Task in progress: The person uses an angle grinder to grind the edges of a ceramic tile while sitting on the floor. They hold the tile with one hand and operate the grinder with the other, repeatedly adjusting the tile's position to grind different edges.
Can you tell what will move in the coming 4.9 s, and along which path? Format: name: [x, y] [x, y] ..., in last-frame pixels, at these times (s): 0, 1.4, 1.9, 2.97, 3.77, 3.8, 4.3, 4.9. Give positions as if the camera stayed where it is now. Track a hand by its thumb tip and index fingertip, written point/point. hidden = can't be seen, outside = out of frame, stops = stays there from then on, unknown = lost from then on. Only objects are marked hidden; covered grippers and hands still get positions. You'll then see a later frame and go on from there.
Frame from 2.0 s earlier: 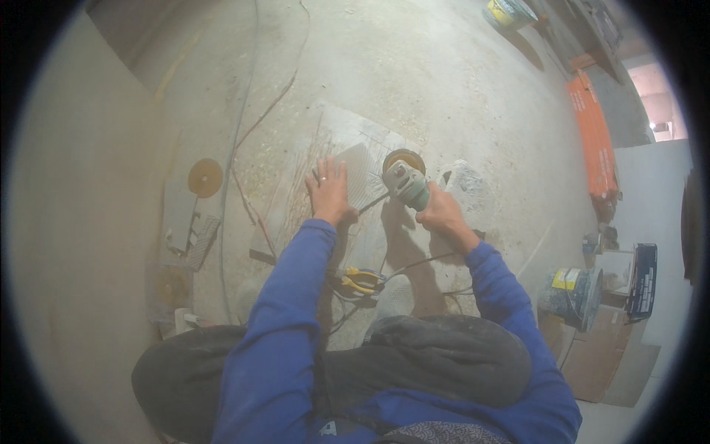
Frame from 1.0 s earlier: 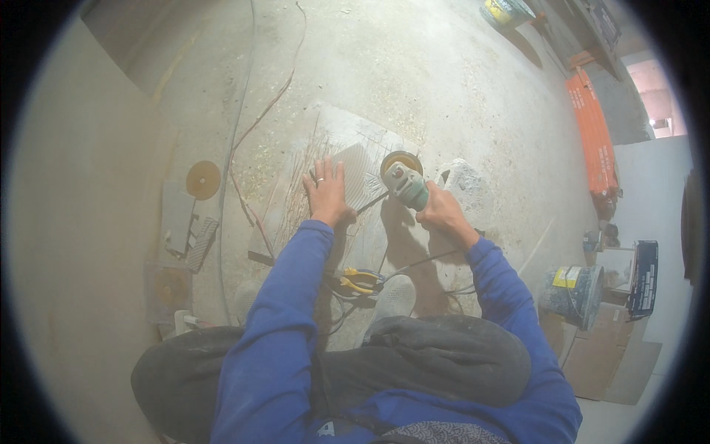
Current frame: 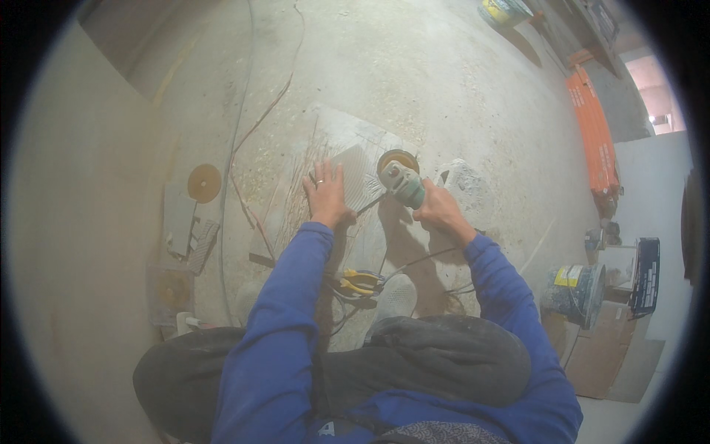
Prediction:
green angle grinder with yellow disc: [406, 185] [405, 188] [404, 187] [406, 183] [435, 197] [437, 200] [433, 216] [444, 211]
right hand: [415, 214]/[424, 188] [414, 218]/[423, 192] [414, 215]/[422, 191] [416, 211]/[424, 187] [429, 223]/[434, 201] [430, 226]/[435, 203] [424, 239]/[429, 218] [432, 235]/[432, 213]

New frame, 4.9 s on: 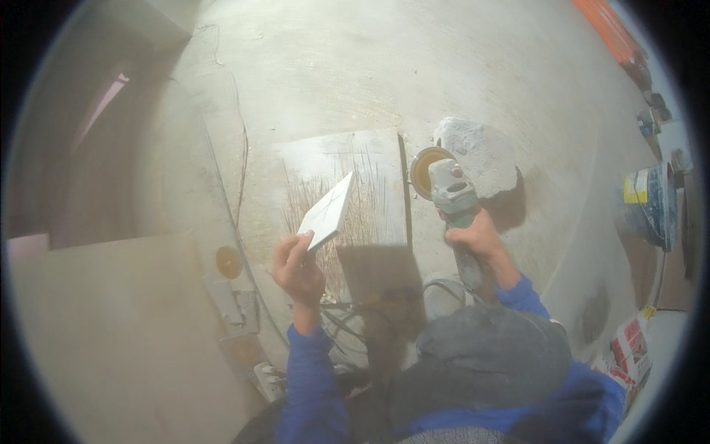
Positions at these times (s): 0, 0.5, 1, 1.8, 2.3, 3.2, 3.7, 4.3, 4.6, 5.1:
green angle grinder with yellow disc: [455, 200] [447, 194] [425, 194] [391, 201] [390, 208] [389, 205] [390, 206] [387, 205] stops
small ceramic tile with ribbed back: [327, 213] [324, 222] [350, 221] [357, 237] [360, 241] [359, 238] stops
left hand: [311, 245]/[311, 234] [315, 255]/[316, 242] [336, 232]/[332, 227] [348, 241]/[344, 250] [355, 254]/[351, 262] [355, 251]/[348, 261] stops
right hand: [449, 234]/[445, 206] [443, 232]/[438, 205] [436, 226]/[437, 193] [408, 220]/[408, 190] [410, 236]/[413, 205] [405, 235]/[409, 201] [407, 236]/[410, 202] [405, 233]/[409, 202] [406, 233]/[409, 200] [405, 230]/[409, 196]

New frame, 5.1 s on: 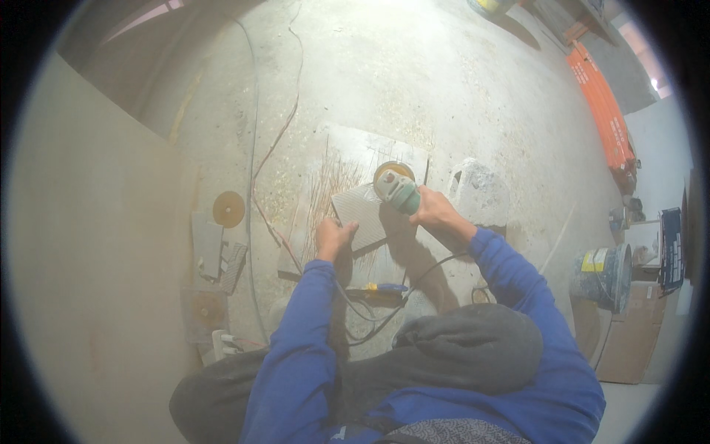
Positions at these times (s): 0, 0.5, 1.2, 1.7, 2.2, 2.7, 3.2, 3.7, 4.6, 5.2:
small ceramic tile with ribbed back: [363, 215] [363, 213] [363, 212] [363, 209] [363, 209] [363, 209] [362, 208] [362, 208] [358, 202] [354, 193]
left hand: [354, 225]/[341, 235] [355, 224]/[342, 234] [356, 223]/[342, 232] [356, 221]/[341, 229] [356, 221]/[341, 228] [355, 220]/[339, 227] [356, 221]/[339, 227] [355, 220]/[339, 228] [344, 210]/[327, 207] [338, 201]/[319, 184]
right hand: [411, 221]/[419, 196] [413, 219]/[420, 194] [417, 216]/[423, 194] [415, 214]/[421, 191] [414, 212]/[421, 190] [417, 212]/[422, 191] [415, 213]/[420, 190] [415, 213]/[420, 192] [419, 209]/[422, 185] [417, 205]/[421, 182]

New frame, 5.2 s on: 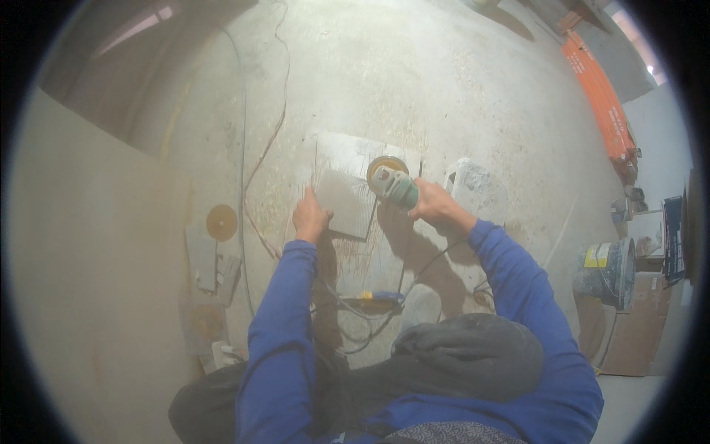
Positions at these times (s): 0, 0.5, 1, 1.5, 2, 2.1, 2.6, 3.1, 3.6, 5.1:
green angle grinder with yellow disc: [398, 189] [396, 188] [394, 189] [403, 187] [405, 233] [405, 232] [397, 228] [397, 226] [396, 226] [400, 233]
small ceramic tile with ribbed back: [346, 204] [345, 204] [346, 203] [346, 203] [354, 220] [354, 222] [352, 221] [350, 221] [348, 221] [354, 234]
left hand: [330, 213]/[311, 197] [330, 213]/[310, 199] [330, 212]/[309, 200] [329, 214]/[310, 201] [349, 245]/[338, 239] [349, 246]/[339, 238] [352, 246]/[341, 238] [352, 245]/[343, 237] [352, 245]/[342, 236] [371, 254]/[363, 258]
right hand: [411, 215]/[414, 190] [409, 215]/[413, 189] [408, 216]/[413, 189] [412, 215]/[411, 191] [407, 258]/[403, 243] [407, 257]/[404, 243] [399, 251]/[393, 243] [396, 248]/[392, 240] [396, 248]/[392, 241] [401, 258]/[395, 248]

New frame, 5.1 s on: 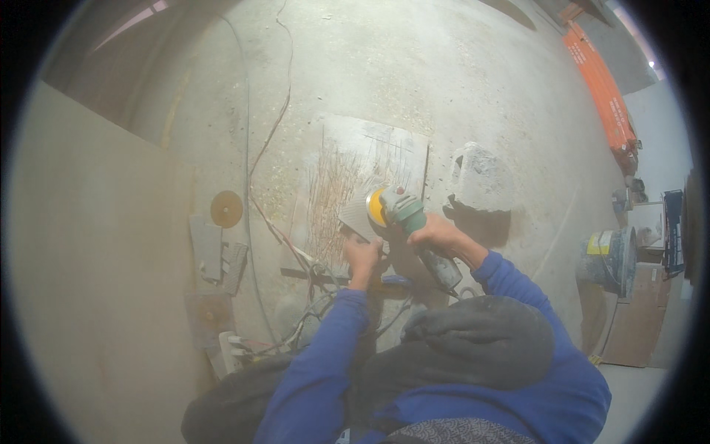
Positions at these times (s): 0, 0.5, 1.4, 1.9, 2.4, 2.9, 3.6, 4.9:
green angle grinder with yellow disc: [409, 216] [407, 222] [403, 221] [405, 217] [405, 215] [399, 210] stops
right hand: [411, 241]/[404, 231] [409, 247]/[403, 238] [405, 246]/[398, 236] [404, 244]/[399, 232] [409, 239]/[407, 228] [405, 237]/[405, 227] [401, 235]/[401, 226] [396, 234]/[398, 228]

